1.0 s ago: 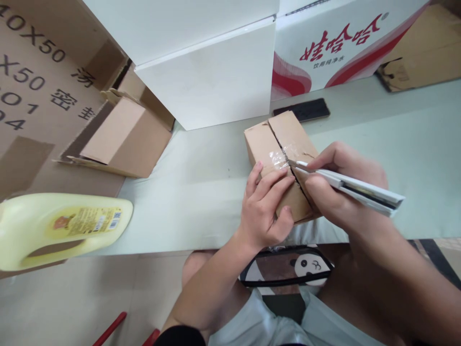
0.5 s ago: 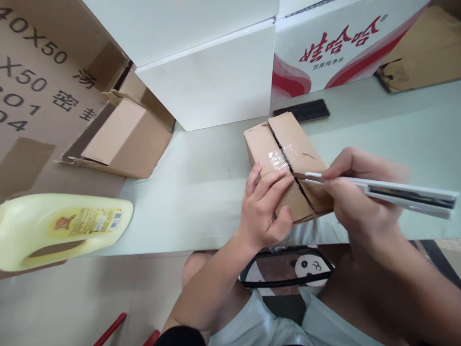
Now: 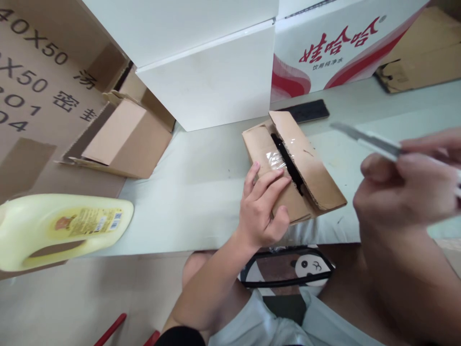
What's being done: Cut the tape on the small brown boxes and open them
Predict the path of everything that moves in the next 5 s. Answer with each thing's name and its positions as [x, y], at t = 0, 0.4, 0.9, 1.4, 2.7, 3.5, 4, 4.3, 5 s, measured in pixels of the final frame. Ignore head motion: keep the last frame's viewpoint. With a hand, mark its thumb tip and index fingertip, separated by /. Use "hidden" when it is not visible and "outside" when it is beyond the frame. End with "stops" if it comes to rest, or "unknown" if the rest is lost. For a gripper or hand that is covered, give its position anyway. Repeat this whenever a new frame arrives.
small brown cardboard box: [292, 167] [292, 168] [291, 169] [288, 170] [288, 171] [243, 158] [264, 158] [262, 155] [247, 161]
white utility knife: [393, 151] [316, 147] [309, 145] hidden hidden [312, 148] stops
left hand: [282, 206]/[293, 181] [285, 205]/[292, 181] [285, 206]/[293, 180] [284, 210]/[293, 183] [286, 211]/[292, 181] [209, 172]/[206, 165] [222, 166]/[218, 164] [225, 171]/[219, 165] [192, 164]/[198, 168]
right hand: [372, 155]/[384, 151] [309, 163]/[305, 152] [306, 172]/[306, 170] [292, 131]/[290, 116] [285, 124]/[286, 107] [282, 166]/[281, 159] [313, 158]/[311, 141] [334, 171]/[319, 134] [289, 179]/[290, 147]

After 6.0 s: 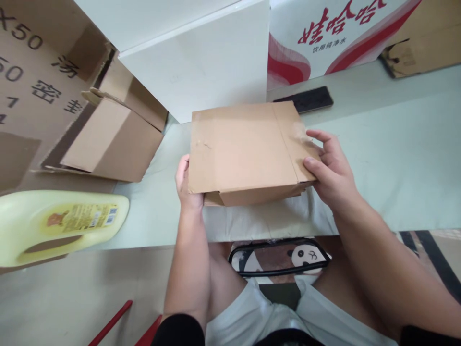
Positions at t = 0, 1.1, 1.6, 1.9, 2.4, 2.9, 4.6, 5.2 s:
small brown cardboard box: [249, 152] [255, 163] [257, 179] [250, 182] [258, 185] [237, 151] [432, 38] [432, 38]
right hand: [302, 158]/[303, 132] [311, 157]/[305, 139] [314, 177]/[301, 147] [302, 181]/[295, 142] [290, 173]/[293, 142] [302, 156]/[303, 142] unknown

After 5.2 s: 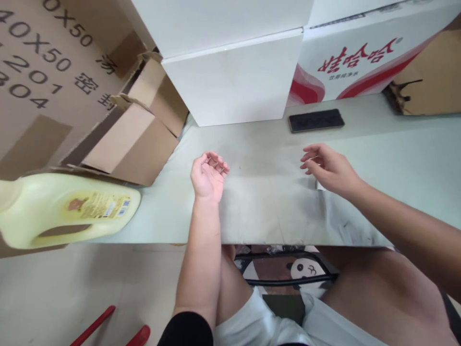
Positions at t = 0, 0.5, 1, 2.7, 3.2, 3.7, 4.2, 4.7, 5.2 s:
small brown cardboard box: [124, 144] [124, 144] [135, 146] [273, 152] [271, 155] [278, 165] [283, 165] stops
left hand: [206, 154]/[212, 157] [164, 161]/[168, 166] [121, 171]/[136, 184] [228, 170]/[220, 156] [227, 168]/[223, 161] [236, 160]/[232, 147] [234, 163]/[221, 134] [253, 172]/[254, 148] [250, 173]/[251, 152]
right hand: [303, 163]/[304, 154] [184, 146]/[169, 141] [141, 146]/[142, 146] [344, 183]/[370, 156] [349, 168]/[379, 137] [335, 163]/[320, 150] [339, 167]/[310, 137] [319, 153]/[300, 141] [379, 174]/[324, 170]

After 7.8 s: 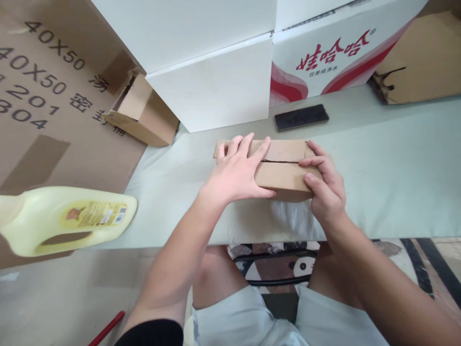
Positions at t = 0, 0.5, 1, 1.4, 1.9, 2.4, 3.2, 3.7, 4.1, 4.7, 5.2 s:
small brown cardboard box: [268, 168] [267, 171] [248, 128] [275, 170] [265, 187] [272, 190] [279, 191] [280, 190] [280, 191] [275, 191] [273, 190]
white utility knife: hidden hidden [308, 164] [308, 164] [308, 164] [308, 164] [314, 168] [325, 176] [338, 181] [323, 174] [319, 181]
left hand: [272, 196]/[267, 141] [274, 198]/[266, 146] [204, 146]/[235, 142] [243, 169]/[258, 171] [204, 170]/[214, 185] [263, 149]/[269, 140] [252, 150]/[271, 141] [252, 150]/[271, 142] [252, 149]/[271, 141] [251, 150]/[270, 137] [239, 147]/[246, 132]
right hand: [303, 176]/[300, 169] [303, 176]/[304, 158] [335, 191]/[324, 165] [311, 204]/[297, 177] [294, 213]/[267, 202] [290, 214]/[267, 203] [315, 179]/[313, 169] [331, 178]/[333, 179] [358, 181]/[345, 180] [306, 177]/[309, 166] [312, 170]/[293, 162]

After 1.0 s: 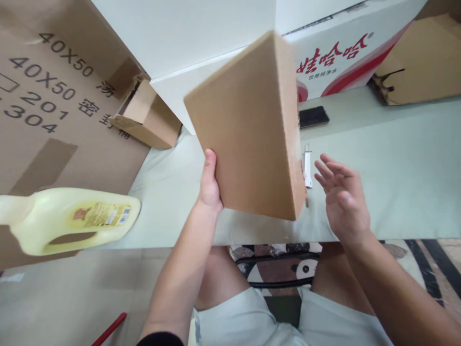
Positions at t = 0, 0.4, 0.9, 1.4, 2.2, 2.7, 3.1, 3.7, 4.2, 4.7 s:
small brown cardboard box: [249, 130] [276, 171] [267, 187] [273, 190] [281, 191] [281, 191] [281, 191] [276, 191] stops
white utility knife: [308, 167] [308, 167] [308, 167] [308, 167] [315, 169] [325, 177] [338, 182] [321, 174] [319, 181] [317, 192]
left hand: [207, 148]/[237, 144] [244, 171]/[259, 172] [206, 171]/[216, 186] [263, 150]/[270, 142] [253, 151]/[272, 143] [253, 151]/[272, 143] [253, 151]/[272, 143] [252, 151]/[270, 139] [241, 149]/[248, 135] [252, 147]/[254, 145]
right hand: [335, 191]/[324, 165] [311, 204]/[297, 177] [295, 213]/[268, 202] [291, 214]/[268, 203] [316, 180]/[314, 170] [331, 178]/[334, 179] [358, 182]/[345, 180] [305, 177]/[309, 166] [311, 170]/[293, 163] [289, 178]/[283, 176]

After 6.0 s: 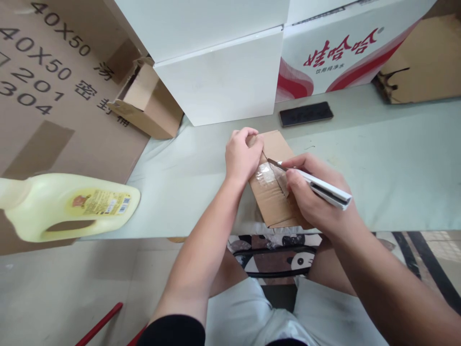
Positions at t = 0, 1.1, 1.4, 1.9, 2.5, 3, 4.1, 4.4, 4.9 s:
white utility knife: [311, 182] [312, 188] [311, 187] [306, 188] [312, 194] [311, 196] [318, 204] [326, 206] [330, 208]
left hand: [258, 137]/[260, 136] [258, 137]/[260, 137] [258, 137]/[260, 137] [258, 135]/[259, 134] [258, 160]/[256, 149] stops
right hand: [285, 170]/[280, 173] [288, 177]/[283, 179] [288, 177]/[284, 180] [283, 178]/[282, 180] [283, 182]/[282, 181] [286, 187]/[283, 183] [292, 191]/[290, 189] [296, 193]/[292, 192] [300, 195]/[296, 194]

